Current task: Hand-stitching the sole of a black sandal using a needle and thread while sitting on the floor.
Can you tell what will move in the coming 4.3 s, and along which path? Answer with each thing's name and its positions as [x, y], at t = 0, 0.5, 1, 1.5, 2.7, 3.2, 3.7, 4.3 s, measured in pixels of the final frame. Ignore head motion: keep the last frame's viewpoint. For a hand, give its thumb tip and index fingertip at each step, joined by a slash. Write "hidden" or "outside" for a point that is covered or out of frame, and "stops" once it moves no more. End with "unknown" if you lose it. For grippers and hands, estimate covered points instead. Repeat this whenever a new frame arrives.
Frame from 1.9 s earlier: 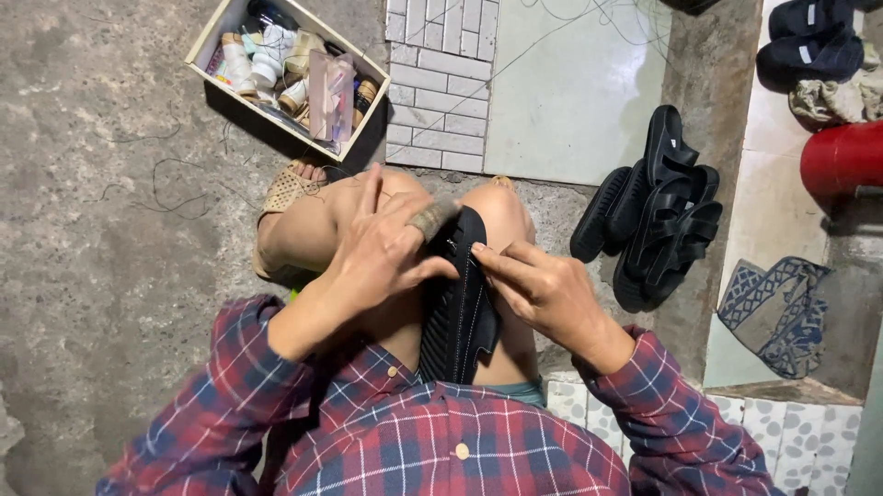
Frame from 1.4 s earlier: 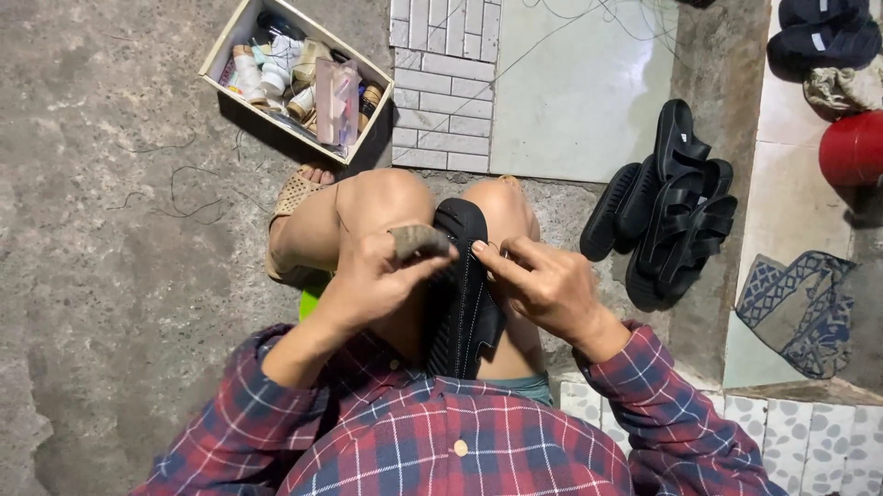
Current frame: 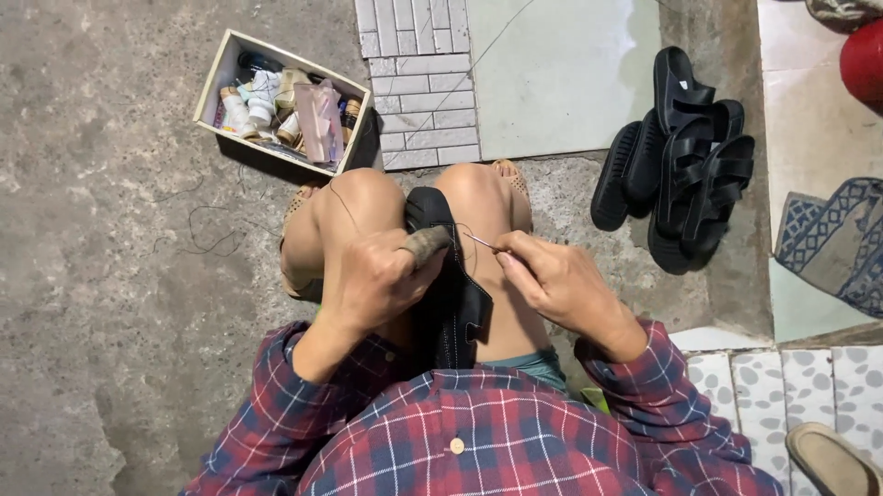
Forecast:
wooden-handled stitching awl: [491, 247] [466, 257] [522, 248] [467, 241] [507, 222] [487, 235] [459, 231] [439, 222]
thin dark sewing thread: [462, 230] [440, 245] [437, 239] [437, 236] [458, 233] [441, 228] [426, 227] [426, 227]
left hand: [446, 254]/[422, 259] [417, 262]/[421, 255] [396, 269]/[351, 288] [365, 222]/[390, 246] [297, 97]/[309, 131] [379, 252]/[359, 196] [432, 266]/[418, 188] [439, 265]/[422, 196]
right hand: [504, 260]/[491, 252] [476, 264]/[484, 268] [490, 247]/[491, 213] [449, 244]/[444, 223] [476, 236]/[472, 224] [483, 243]/[455, 207] [479, 246]/[435, 217] [488, 230]/[440, 223]

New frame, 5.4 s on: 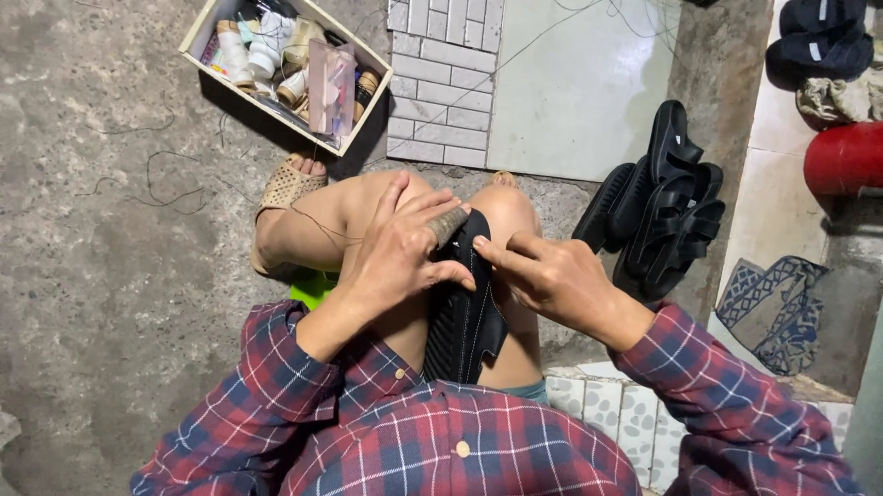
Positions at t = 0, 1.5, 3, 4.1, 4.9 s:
wooden-handled stitching awl: [480, 249] [551, 259] [731, 402] [545, 273] [544, 283]
thin dark sewing thread: [331, 231] [508, 261] [493, 289] [495, 264] [441, 228]
left hand: [477, 282]/[436, 254] [451, 248]/[431, 244] [436, 292]/[411, 264] [533, 71]/[524, 121] [358, 106]/[327, 110]
right hand: [504, 269]/[481, 251] [606, 280]/[554, 251] [695, 357]/[676, 348] [507, 285]/[504, 286] [541, 285]/[526, 248]

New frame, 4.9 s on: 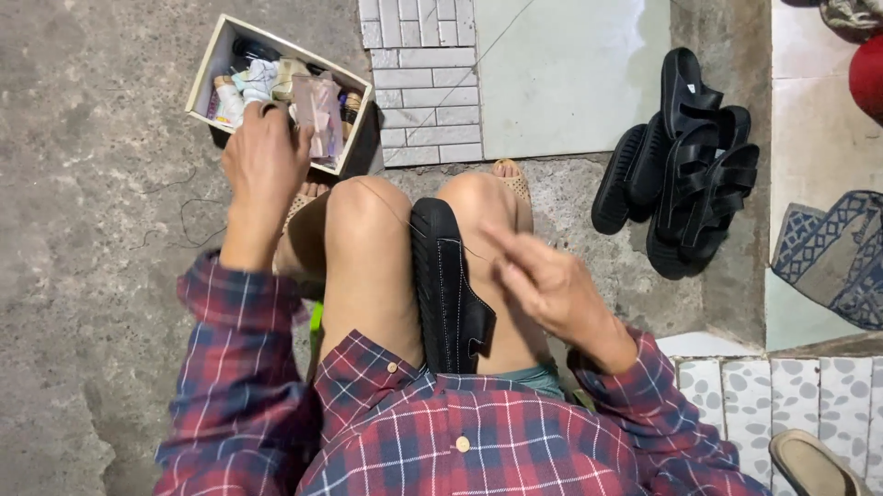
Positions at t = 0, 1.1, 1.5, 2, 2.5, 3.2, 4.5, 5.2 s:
wooden-handled stitching awl: [508, 259] [460, 257] [451, 249] [460, 254] [462, 255] [504, 279] [474, 264] [478, 241]
thin dark sewing thread: [407, 223] [416, 237] [419, 242] [304, 241] [424, 245] [465, 258] [443, 244] [443, 249]
left hand: [318, 127]/[292, 136] [438, 276]/[413, 223] [441, 270]/[399, 246] [397, 291]/[394, 288] [417, 258]/[408, 251] [394, 218]/[391, 206] [429, 244]/[420, 242] [402, 276]/[411, 281]
right hand: [505, 262]/[484, 228] [478, 267]/[444, 249] [464, 260]/[437, 248] [464, 260]/[444, 249] [469, 261]/[445, 248] [516, 285]/[486, 266] [485, 271]/[481, 265] [457, 238]/[454, 231]

